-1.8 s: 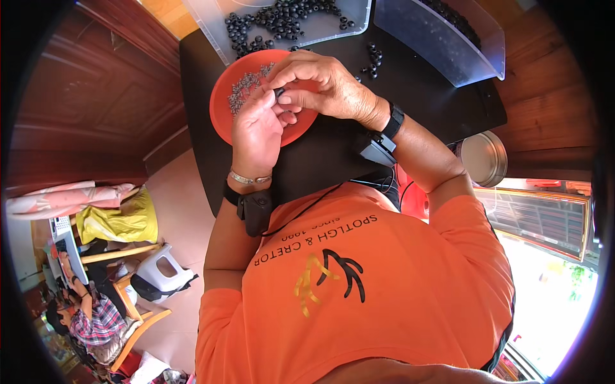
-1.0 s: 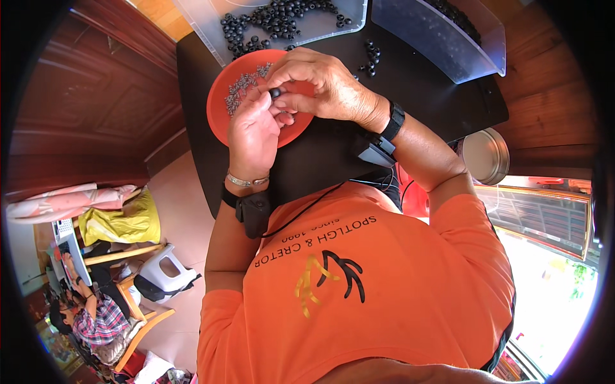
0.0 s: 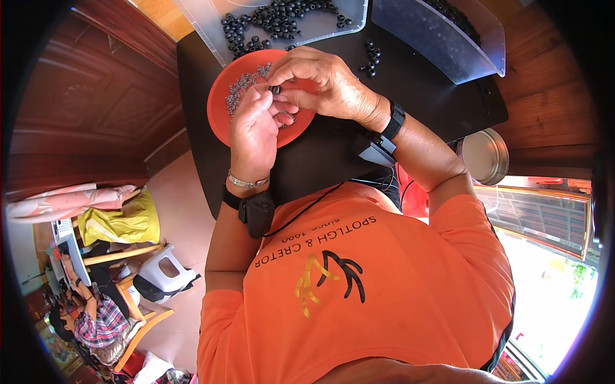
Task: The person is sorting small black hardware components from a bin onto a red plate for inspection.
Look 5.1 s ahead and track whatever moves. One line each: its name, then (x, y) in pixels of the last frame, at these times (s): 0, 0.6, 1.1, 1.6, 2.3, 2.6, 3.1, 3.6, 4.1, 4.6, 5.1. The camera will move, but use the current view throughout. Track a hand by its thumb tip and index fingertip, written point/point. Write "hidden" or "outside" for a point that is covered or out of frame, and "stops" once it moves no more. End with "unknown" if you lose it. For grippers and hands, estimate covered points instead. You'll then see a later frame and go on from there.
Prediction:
round black plastic housing: (276, 90) (275, 93) (274, 91) (272, 90) (277, 92) (277, 92) (276, 93) (232, 84) (231, 85) (207, 93) (218, 89)
left hand: (266, 94)/(275, 88) (263, 92)/(280, 81) (262, 93)/(280, 83) (258, 92)/(275, 82) (262, 91)/(280, 83) (263, 92)/(281, 83) (262, 94)/(275, 86) (222, 88)/(237, 82) (221, 89)/(236, 85) (201, 97)/(210, 92) (209, 93)/(221, 88)
right hand: (286, 97)/(274, 83) (282, 103)/(272, 84) (282, 97)/(269, 84) (284, 101)/(272, 76) (282, 105)/(271, 87) (283, 103)/(270, 87) (283, 96)/(272, 86) (304, 52)/(300, 40) (306, 59)/(301, 52) (289, 76)/(282, 72) (284, 78)/(282, 76)

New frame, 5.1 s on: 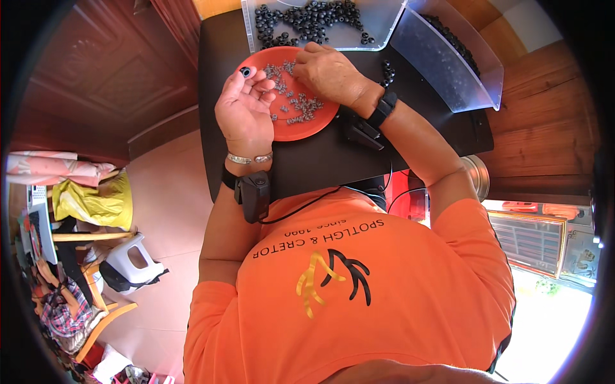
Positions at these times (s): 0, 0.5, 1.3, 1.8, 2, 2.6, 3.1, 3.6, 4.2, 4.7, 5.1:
round black plastic housing: (246, 71) (252, 71) (252, 70) (289, 73) (299, 76) (292, 81) (286, 77) (293, 78) (300, 81) (293, 83) (300, 80)
small black plastic cap: hidden hidden hidden hidden hidden hidden hidden hidden (304, 69) (311, 58) (316, 56)
tiny gray insert: hidden hidden hidden (299, 54) (299, 67) (294, 81) hidden hidden hidden hidden hidden
left hand: (236, 73)/(250, 71) (243, 72)/(257, 70) (243, 72)/(256, 71) (274, 74)/(287, 71) (285, 77)/(298, 73) (277, 77)/(288, 74) (274, 77)/(288, 78) (279, 76)/(293, 81) (286, 81)/(302, 76) (280, 82)/(297, 78) (287, 79)/(304, 79)
right hand: (304, 78)/(301, 76) (318, 67)/(314, 63) (303, 86)/(300, 82) (309, 58)/(302, 56) (306, 65)/(296, 62) (301, 89)/(298, 73) (370, 56)/(366, 50) (376, 79)/(375, 76) (309, 64)/(294, 64) (321, 59)/(306, 57) (324, 57)/(316, 53)

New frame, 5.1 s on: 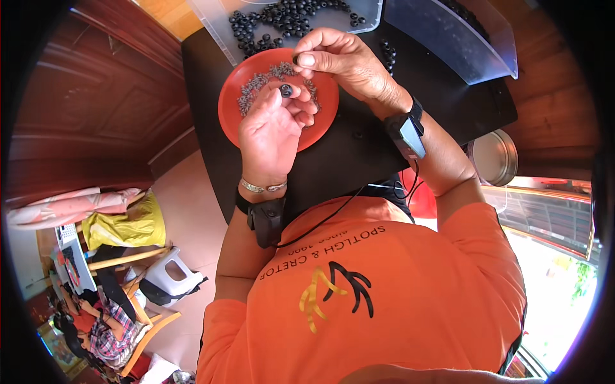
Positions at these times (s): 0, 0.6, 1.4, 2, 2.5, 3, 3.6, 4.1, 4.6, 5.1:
round black plastic housing: (285, 90) (288, 93) (292, 95) (285, 95) (281, 92) (279, 92) (277, 95) (271, 88) (278, 85) (288, 63)
small black plastic cap: (296, 60) (291, 76) (291, 89) (286, 90) (279, 85) (277, 88) (281, 92) (268, 83) hidden hidden
left hand: (272, 92)/(290, 88) (271, 94)/(292, 94) (276, 94)/(292, 90) (269, 93)/(285, 85) (264, 92)/(278, 80) (263, 91)/(276, 80) (262, 92)/(280, 74) (255, 90)/(269, 80) (263, 90)/(271, 81) (256, 91)/(270, 88)
right hand: (304, 59)/(296, 56) (300, 77)/(288, 73) (300, 88)/(289, 84) (296, 97)/(284, 88) (293, 102)/(276, 81) (284, 103)/(274, 80) (283, 105)/(273, 87) (279, 105)/(269, 75) (280, 104)/(273, 73) (294, 73)/(298, 50)

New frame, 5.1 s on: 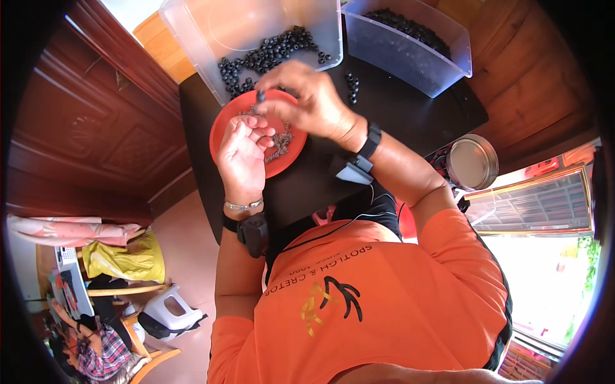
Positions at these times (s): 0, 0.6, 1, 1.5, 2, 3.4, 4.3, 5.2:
round black plastic housing: hidden hidden hidden (279, 88) (261, 122) (261, 121) (258, 120) (233, 122)
left hand: (238, 123)/(250, 120) (239, 121)/(248, 122) (240, 122)/(252, 123) (248, 124)/(260, 122) (251, 123)/(261, 115) (249, 124)/(260, 116) (249, 123)/(260, 121) (223, 125)/(237, 120)
right hand: (266, 105)/(267, 86) (308, 62)/(308, 56) (297, 81)/(301, 74) (287, 91)/(275, 86) (269, 127)/(254, 119) (269, 127)/(260, 115) (299, 86)/(296, 80) (281, 109)/(278, 104)

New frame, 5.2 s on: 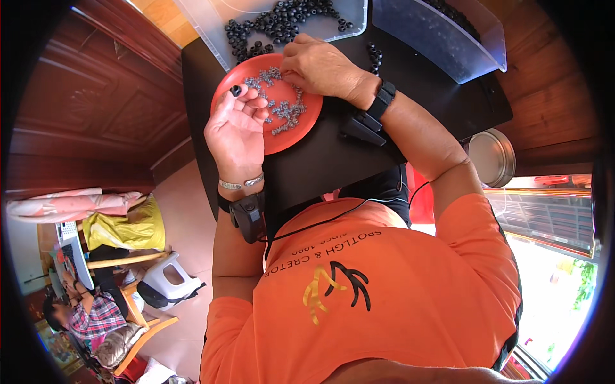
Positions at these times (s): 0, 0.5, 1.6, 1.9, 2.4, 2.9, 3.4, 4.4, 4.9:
round black plastic housing: (235, 91) (241, 89) (270, 92) (271, 91) (262, 90) (268, 90) (264, 90) (255, 91) (261, 91)
small black plastic cap: hidden hidden hidden hidden hidden hidden hidden (293, 55) (285, 74)
left hand: (224, 94)/(240, 89) (230, 92)/(246, 88) (257, 92)/(268, 89) (258, 92)/(269, 89) (250, 91)/(264, 90) (256, 92)/(264, 88) (262, 93)/(271, 91) (243, 92)/(255, 90) unknown
right hand: (292, 78)/(288, 72) (289, 78)/(288, 74) (280, 87)/(278, 79) (280, 87)/(280, 84) (279, 87)/(277, 80) (281, 89)/(280, 80) (279, 92)/(282, 84) (301, 56)/(293, 52) (289, 76)/(276, 70)

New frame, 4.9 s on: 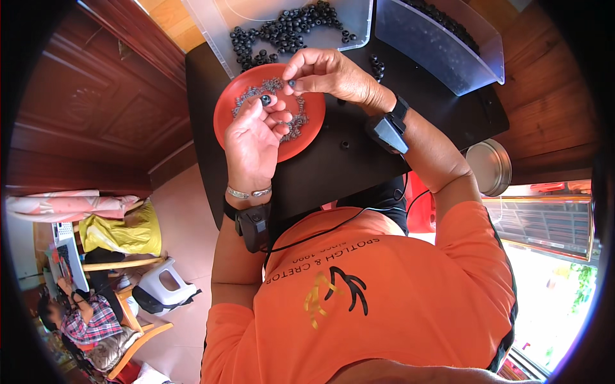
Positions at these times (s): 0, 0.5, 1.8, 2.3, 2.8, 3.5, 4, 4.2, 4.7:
small black plastic cap: (291, 84) (286, 87) (279, 94) (275, 100) stops
right hand: (295, 87)/(283, 80) (290, 89)/(278, 83) (288, 91)/(275, 91) (282, 106)/(272, 95) (279, 113)/(270, 95) (278, 116)/(268, 101) (277, 112)/(266, 98) (278, 109)/(268, 91) (273, 113)/(270, 95)

